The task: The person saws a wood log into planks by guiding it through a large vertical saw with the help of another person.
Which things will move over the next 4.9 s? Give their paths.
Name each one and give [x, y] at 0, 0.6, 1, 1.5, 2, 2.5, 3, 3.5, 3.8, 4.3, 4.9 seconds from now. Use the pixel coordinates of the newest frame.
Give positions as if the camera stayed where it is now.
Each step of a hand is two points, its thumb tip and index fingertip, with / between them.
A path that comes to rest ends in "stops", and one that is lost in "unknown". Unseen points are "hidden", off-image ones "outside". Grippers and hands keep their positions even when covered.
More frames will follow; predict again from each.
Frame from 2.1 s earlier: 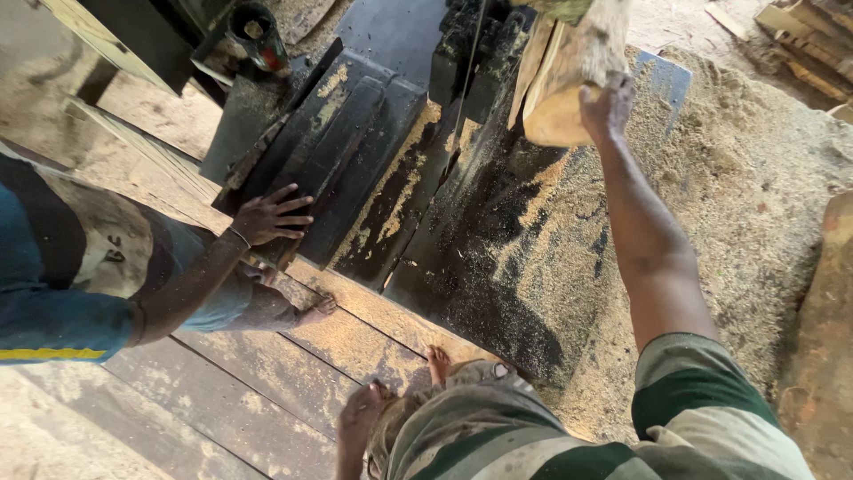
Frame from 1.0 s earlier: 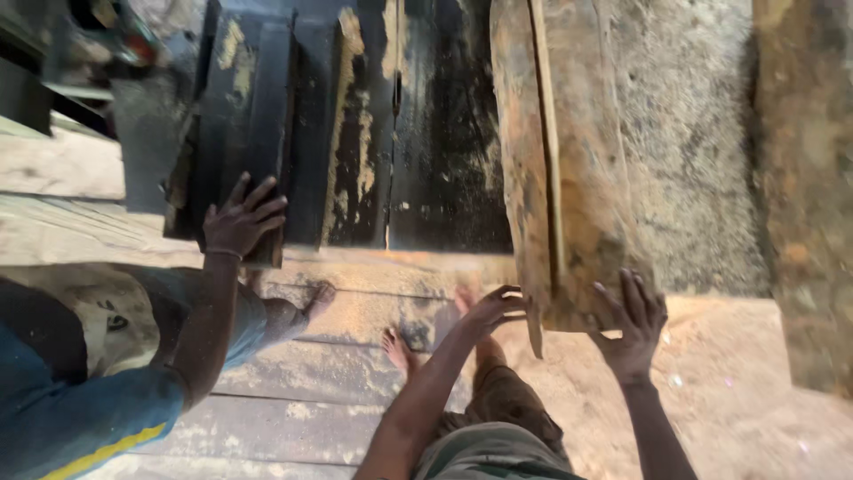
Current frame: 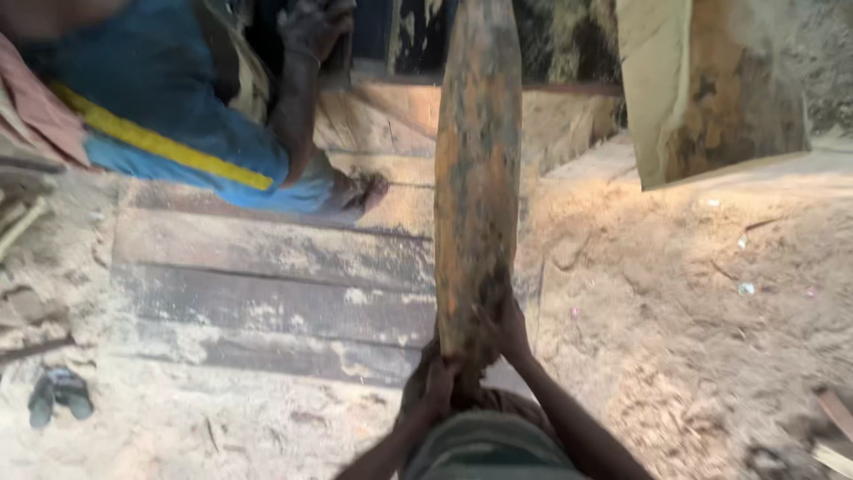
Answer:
thin bark-sided wood slab: [477, 180] [488, 97] outside outside outside outside outside [447, 159] [438, 115] [452, 11] outside
left hand: [463, 356]/[466, 349] [468, 253]/[461, 254] [481, 148]/[486, 157] [491, 84]/[487, 111] [453, 124]/[452, 133] [468, 158]/[465, 169] [467, 163]/[466, 171] [400, 331]/[405, 329] [404, 303]/[405, 299] [426, 156]/[423, 170] [423, 106]/[411, 123]
right hand: [477, 310]/[505, 277] [483, 205]/[516, 169] [502, 85]/[531, 56] outside outside outside [493, 42]/outside [438, 226]/[468, 197] [433, 175]/[464, 150] [451, 5]/outside outside

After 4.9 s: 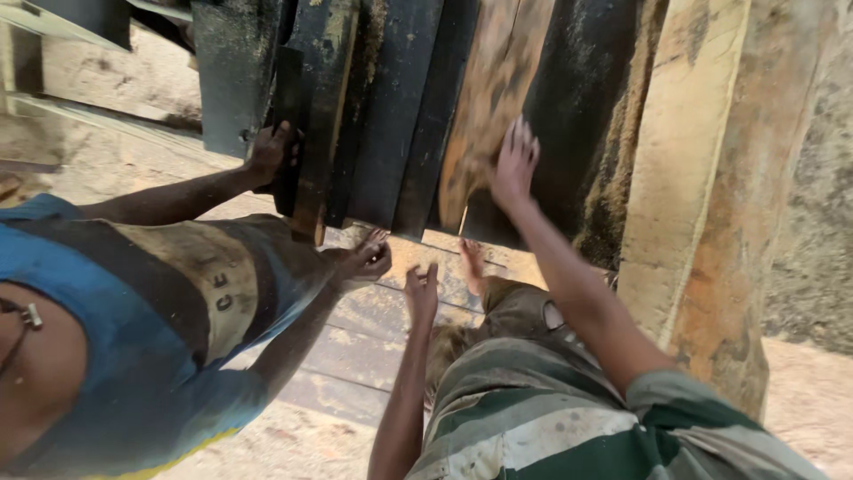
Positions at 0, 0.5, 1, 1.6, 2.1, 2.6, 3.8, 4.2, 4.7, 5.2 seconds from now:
thick wood log: [713, 187] [713, 187] [713, 187] [596, 164] [551, 182] [564, 200] [451, 285] [457, 282] [484, 252] [494, 219]
thin bark-sided wood slab: [490, 93] [477, 17] hidden hidden hidden hidden hidden hidden hidden hidden
left hand: [435, 265]/[421, 268] [433, 322]/[430, 327] [535, 312]/[525, 300] [676, 294]/[615, 265] [495, 305]/[510, 304] [470, 339]/[492, 339] [349, 466]/[371, 444] [349, 466]/[370, 444] [385, 415]/[403, 403] [408, 352]/[423, 350]
right hand: [470, 159]/[516, 120] [538, 216]/[599, 202] [647, 347]/[638, 338] [637, 285]/[615, 271] [602, 340]/[576, 329] [575, 358]/[545, 337] outside/[424, 468] [463, 466]/[433, 451] [502, 422]/[470, 404] [524, 365]/[490, 350]

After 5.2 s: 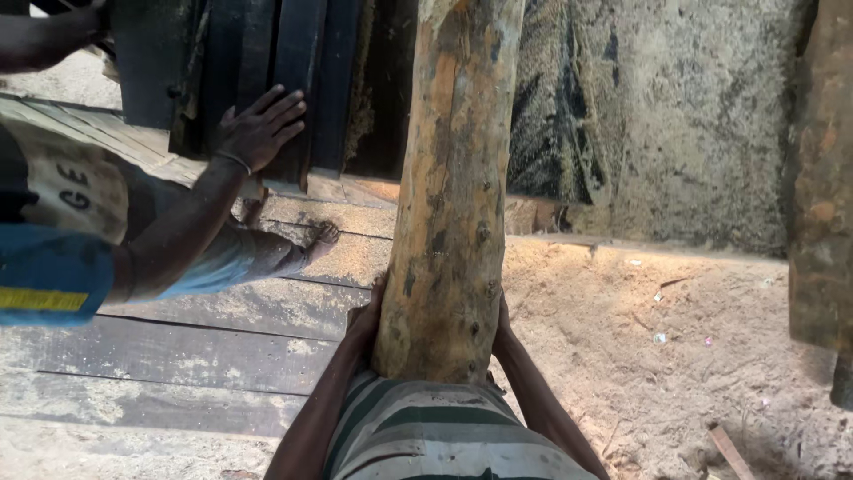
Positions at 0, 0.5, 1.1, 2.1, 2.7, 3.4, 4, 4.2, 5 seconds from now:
thick wood log: [453, 180] [458, 134] [508, 60] outside outside outside outside outside [553, 7]
left hand: [381, 278]/[398, 289] [387, 214]/[410, 230] [438, 142]/[456, 160] outside outside [443, 162]/[448, 161] [401, 176]/[402, 178] [398, 186]/[398, 190] [439, 239]/[427, 237]
right hand: [498, 282]/[463, 282] [503, 223]/[469, 226] [540, 141]/[560, 132] outside outside outside outside outside [538, 107]/[571, 82]

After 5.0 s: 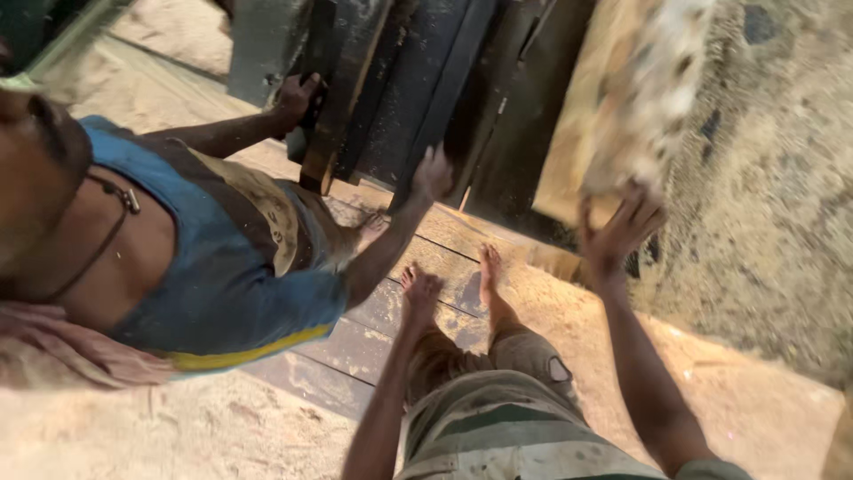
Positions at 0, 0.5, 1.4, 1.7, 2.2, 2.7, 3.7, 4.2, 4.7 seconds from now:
thick wood log: [629, 100] [562, 257] [444, 423] [427, 438] [432, 405] [423, 392] [516, 299] [575, 272] [631, 226]
left hand: [441, 284]/[429, 277] [470, 329]/[481, 351] outside/[372, 476] outside outside unknown
right hand: [582, 196]/[624, 182] [565, 365]/[562, 360] outside outside outside [436, 476]/[399, 460] [525, 397]/[483, 376] [587, 357]/[542, 339] [642, 316]/[630, 295]

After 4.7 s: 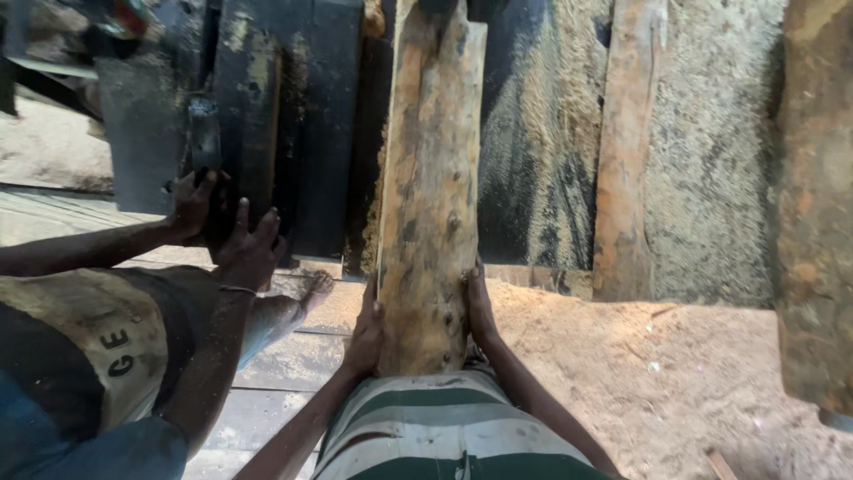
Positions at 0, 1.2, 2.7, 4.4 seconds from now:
thick wood log: [431, 187] [415, 13] [416, 2] [427, 125]
left hand: [375, 302]/[372, 273] [341, 38]/[359, 30] [379, 177]/[388, 174] [355, 279]/[363, 274]
right hand: [473, 272]/[473, 255] [450, 17]/[459, 23] outside [405, 226]/[453, 176]

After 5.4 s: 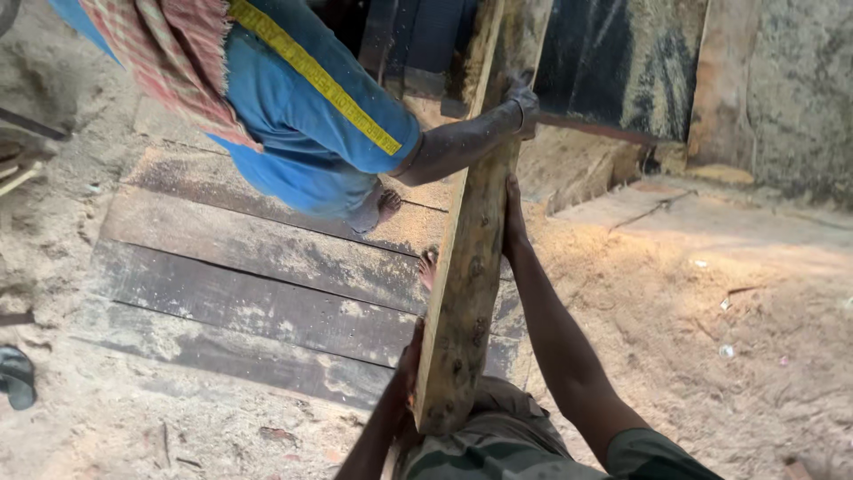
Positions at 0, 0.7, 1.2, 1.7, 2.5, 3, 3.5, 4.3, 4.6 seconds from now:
thick wood log: [480, 213] [539, 144] [556, 92] [575, 51] outside outside outside outside outside
left hand: [421, 317]/[460, 319] [467, 253]/[492, 259] [493, 195]/[519, 210] [515, 149]/[528, 174] [615, 33]/[596, 12] outside outside outside outside
right hand: [515, 181]/[491, 177] [585, 108]/[561, 108] [600, 42]/[582, 50] [604, 66]/[604, 67] [619, 14]/[624, 15] outside outside outside outside

